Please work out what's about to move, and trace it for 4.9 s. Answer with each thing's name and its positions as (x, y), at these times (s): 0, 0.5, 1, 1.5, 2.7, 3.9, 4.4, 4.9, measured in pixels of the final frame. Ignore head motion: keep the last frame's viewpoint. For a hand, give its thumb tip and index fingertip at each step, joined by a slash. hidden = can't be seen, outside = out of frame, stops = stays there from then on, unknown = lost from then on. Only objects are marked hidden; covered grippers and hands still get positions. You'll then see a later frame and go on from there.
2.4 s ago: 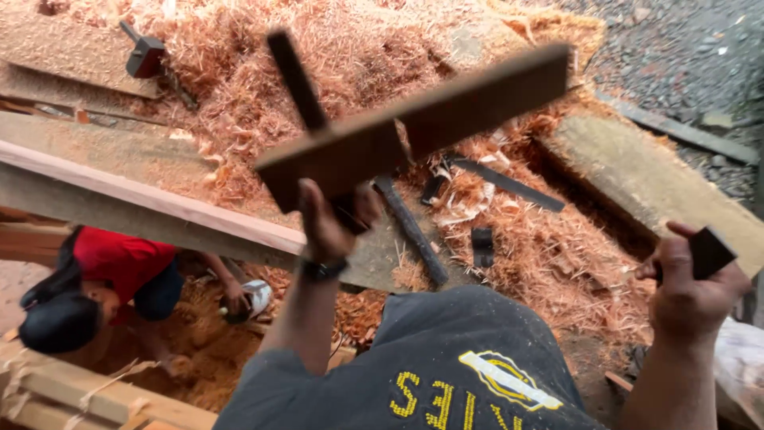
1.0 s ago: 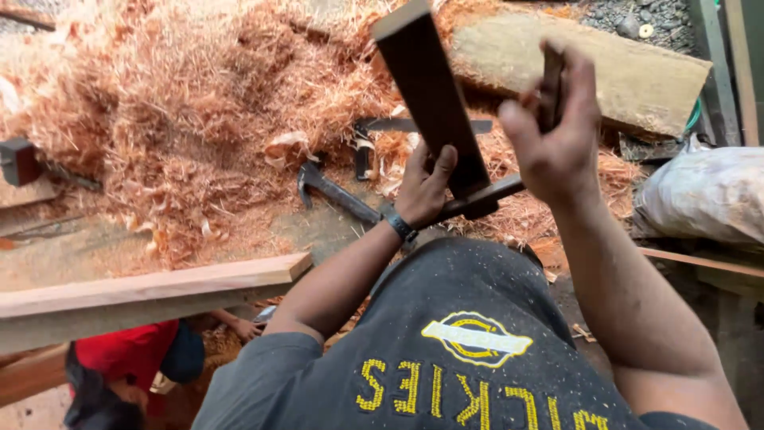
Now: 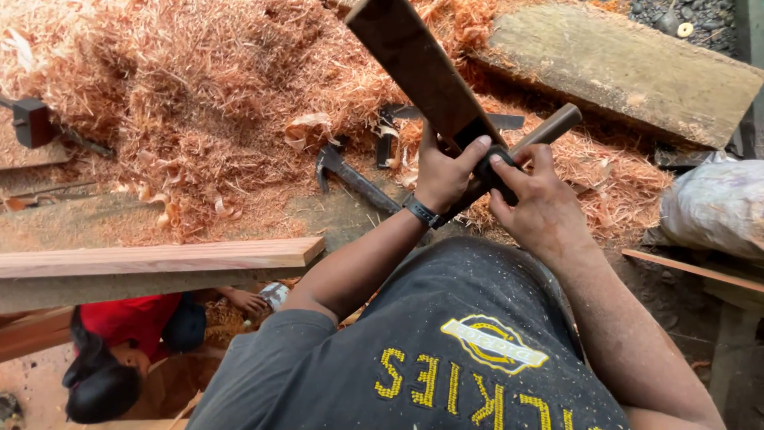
wooden hand plane with cross handle: (436, 90) (445, 109) (431, 105) (461, 121) (427, 127) (404, 132) (416, 129) (422, 135)
flat steel plane blade: (504, 171) (514, 186) (575, 282) (519, 189) (467, 203) (429, 205) hidden hidden
curved metal chip breaker: (458, 200) (458, 200) (458, 200) hidden hidden (474, 203) (439, 215) (435, 211)
left hand: (483, 139)/(454, 121) (474, 135)/(452, 121) (444, 120)/(440, 104) (468, 134)/(475, 133) (456, 173)/(444, 155) (423, 172)/(416, 154) (432, 154)/(425, 147) (446, 187)/(424, 155)
right hand: (494, 196)/(491, 163) (533, 216)/(537, 208) (596, 279)/(581, 273) (529, 210)/(524, 205) (475, 224)/(476, 197) (500, 222)/(502, 217) (464, 238)/(463, 240) (456, 215)/(445, 217)

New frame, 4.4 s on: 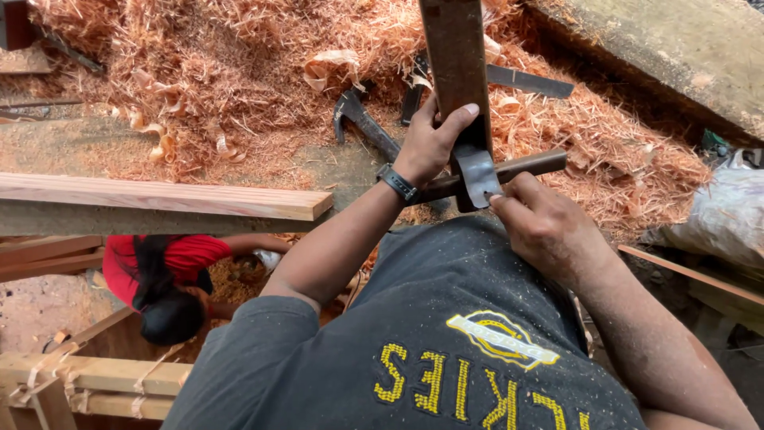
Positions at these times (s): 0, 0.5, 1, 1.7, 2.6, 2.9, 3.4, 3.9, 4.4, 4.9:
wooden hand plane with cross handle: (460, 78) (465, 86) (452, 82) (330, 40) outside (626, 3) (602, 8) outside outside outside
curved metal chip breaker: (479, 177) (471, 172) (459, 164) (368, 91) (590, 57) (620, 68) (577, 81) (576, 91) hidden hidden
claw hammer with black handle: (374, 131) (374, 131) (374, 131) (398, 152) (539, 203) (563, 205) (657, 210) (635, 226) (688, 244) (699, 236)
left hand: (476, 109)/(464, 101) (484, 149)/(462, 110) (470, 138)/(447, 106) (363, 59)/(327, 26) outside (641, 11)/outside (600, 28)/(575, 20) (607, 43)/outside (693, 1)/outside outside
right hand: (498, 206)/(496, 208) (490, 181)/(477, 182) (474, 175)/(475, 171) (419, 178)/(412, 154) (536, 225)/(551, 192) (556, 224)/(574, 191) (625, 230)/(650, 185) (617, 244)/(644, 193) (672, 271)/(716, 199) (676, 263)/(725, 199)

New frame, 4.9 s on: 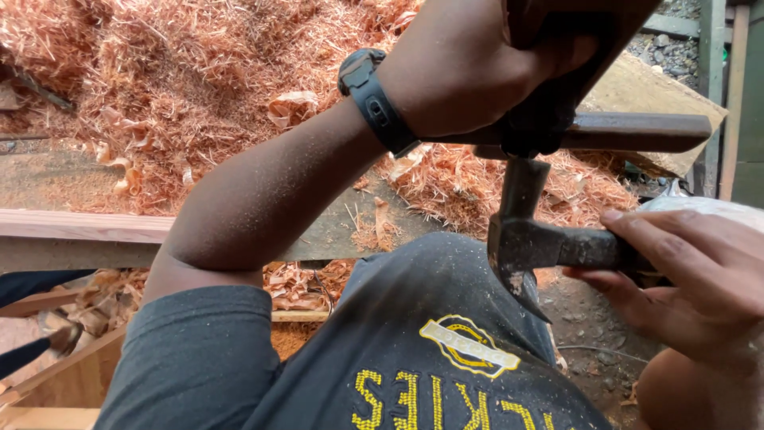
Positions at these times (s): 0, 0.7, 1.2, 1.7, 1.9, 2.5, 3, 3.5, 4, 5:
wooden hand plane with cross handle: (585, 26) (550, 18) (513, 156) (521, 154) (527, 152) (502, 143) (383, 4) (385, 38) (396, 45) (477, 150)
curved metal chip breaker: hidden hidden hidden hidden hidden hidden (457, 53) (460, 90) (470, 102) hidden
claw hammer with black handle: (591, 250) (577, 237) (569, 189) (552, 296) (547, 291) (533, 277) (496, 179) (487, 195) (490, 196) (490, 201)
left hand: (582, 49)/(577, 41) (549, 48)/(534, 23) (480, 79)/(516, 45) (485, 99)/(512, 74) (497, 97)/(519, 78) (475, 91)/(489, 47) (425, 30)/(422, 29) (429, 64)/(419, 54) (454, 82)/(434, 62) (454, 99)/(463, 58)
right hand: (573, 274)/(603, 218) (556, 258)/(579, 215) (553, 225)/(556, 211) (527, 222)/(527, 209) (526, 204)/(527, 192) (488, 181)/(492, 173) (486, 195)/(496, 172) (475, 202)/(482, 179) (479, 204)/(491, 182) (499, 223)/(515, 235)

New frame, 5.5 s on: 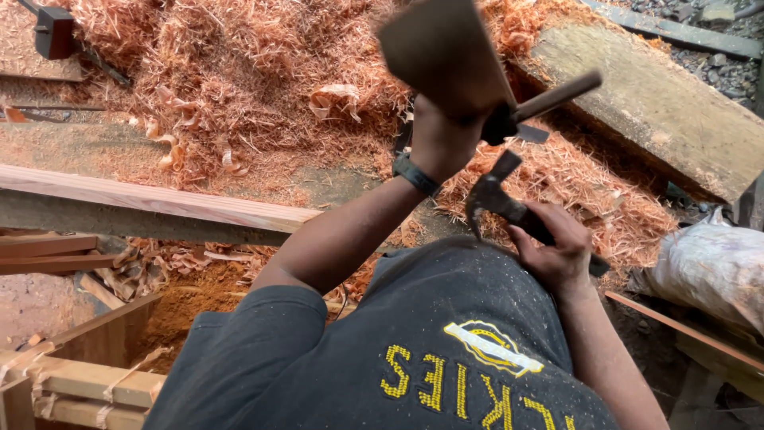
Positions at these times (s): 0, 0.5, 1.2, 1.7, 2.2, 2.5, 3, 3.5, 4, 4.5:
wooden hand plane with cross handle: (460, 69) (432, 78) (497, 82) (557, 77) (584, 71) (596, 54) (584, 66) (540, 77) (532, 69) (533, 65)
curved metal chip breaker: hidden (501, 124) (495, 161) (518, 177) (545, 174) (550, 156) (544, 165) (509, 162) (507, 156) (506, 154)
claw hammer with black handle: (523, 215) (513, 226) (560, 255) (617, 287) (641, 286) (642, 284) (617, 275) (593, 271) (579, 268) (583, 257)
left hand: (477, 62)/(479, 74) (484, 105)/(457, 91) (508, 131)/(485, 51) (547, 131)/(541, 34) (580, 112)/(569, 76) (588, 88)/(605, 64) (578, 102)/(590, 66) (528, 113)/(520, 41) (530, 101)/(512, 39) (527, 97)/(505, 49)
right hand: (511, 226)/(524, 206) (497, 230)/(509, 208) (540, 273)/(554, 241) (608, 326)/(628, 259) (638, 333)/(655, 270) (636, 325)/(655, 270) (657, 342)/(620, 286) (584, 301)/(615, 248) (569, 298)/(598, 240) (569, 287)/(598, 223)

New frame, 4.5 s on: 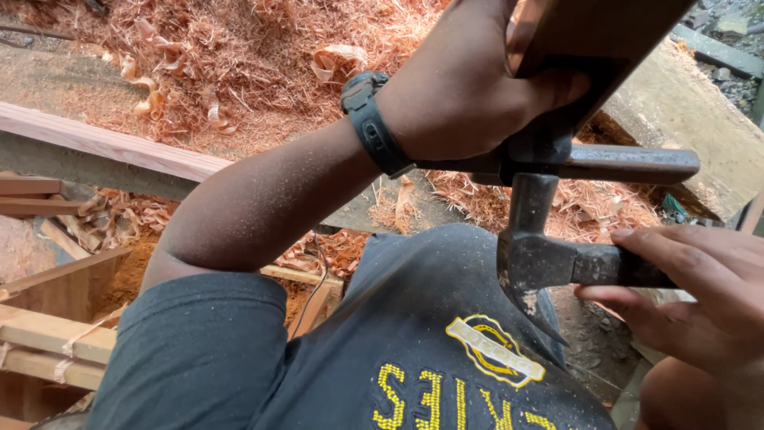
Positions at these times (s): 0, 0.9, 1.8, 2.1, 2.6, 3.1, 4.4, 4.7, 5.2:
wooden hand plane with cross handle: (591, 48) (542, 29) (534, 167) (528, 164) (521, 92) (530, 113) (464, 196) (455, 183) (451, 164)
curved metal chip breaker: (540, 146) (537, 113) hidden hidden hidden hidden hidden hidden hidden
claw hammer with black handle: (600, 265) (562, 229) (603, 237) (591, 235) (542, 241) (503, 245) (558, 327) (519, 279) (477, 228)
left hand: (575, 85)/(561, 24) (551, 56)/outside (510, 107)/(533, 64) (512, 109)/(525, 58) (513, 84)/(517, 45) (526, 68)/outside (436, 161)/(438, 135) (436, 130)/(407, 110) (424, 100)/(389, 57)
right hand: (582, 295)/(623, 232) (543, 237)/(569, 217) (581, 254)/(583, 238) (568, 244)/(570, 231) (515, 172)/(521, 160) (554, 134)/(522, 129) outside/(629, 326) (498, 197)/(502, 197) (470, 185)/(481, 173)

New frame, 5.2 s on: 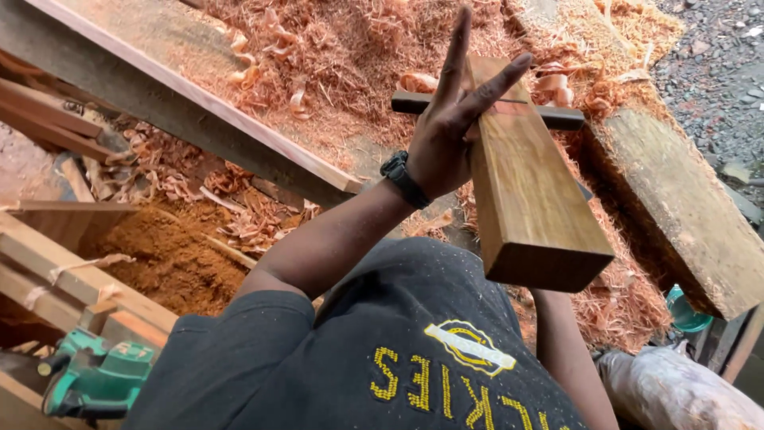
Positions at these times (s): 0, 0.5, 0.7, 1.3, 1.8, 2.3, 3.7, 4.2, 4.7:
wooden hand plane with cross handle: (528, 170) (442, 42) (435, 53) (460, 57) (501, 186) (505, 188) (459, 77) (492, 83) (500, 88)
curved metal chip breaker: hidden (498, 103) (490, 109) hidden hidden hidden (483, 148) (508, 151) (488, 167)
claw hammer with black handle: (522, 243) (495, 220) (497, 213) (546, 213) (596, 236) (594, 236) (493, 241) (485, 242) (555, 281)
left hand: (515, 117)/(517, 65) (477, 78)/(475, 76) (480, 90)/(468, 85) (485, 115)/(468, 89) (491, 130)/(507, 89) (495, 142)/(505, 93) (485, 120)/(459, 76) (515, 113)/(483, 62) (509, 122)/(484, 58)
right hand: (509, 219)/(521, 211) (481, 224)/(497, 206) (480, 216)/(498, 198) (491, 225)/(517, 208) (547, 240)/(580, 216) (522, 244)/(549, 255) (479, 255)/(492, 242) (463, 257)/(485, 243) (535, 297)/(561, 257)

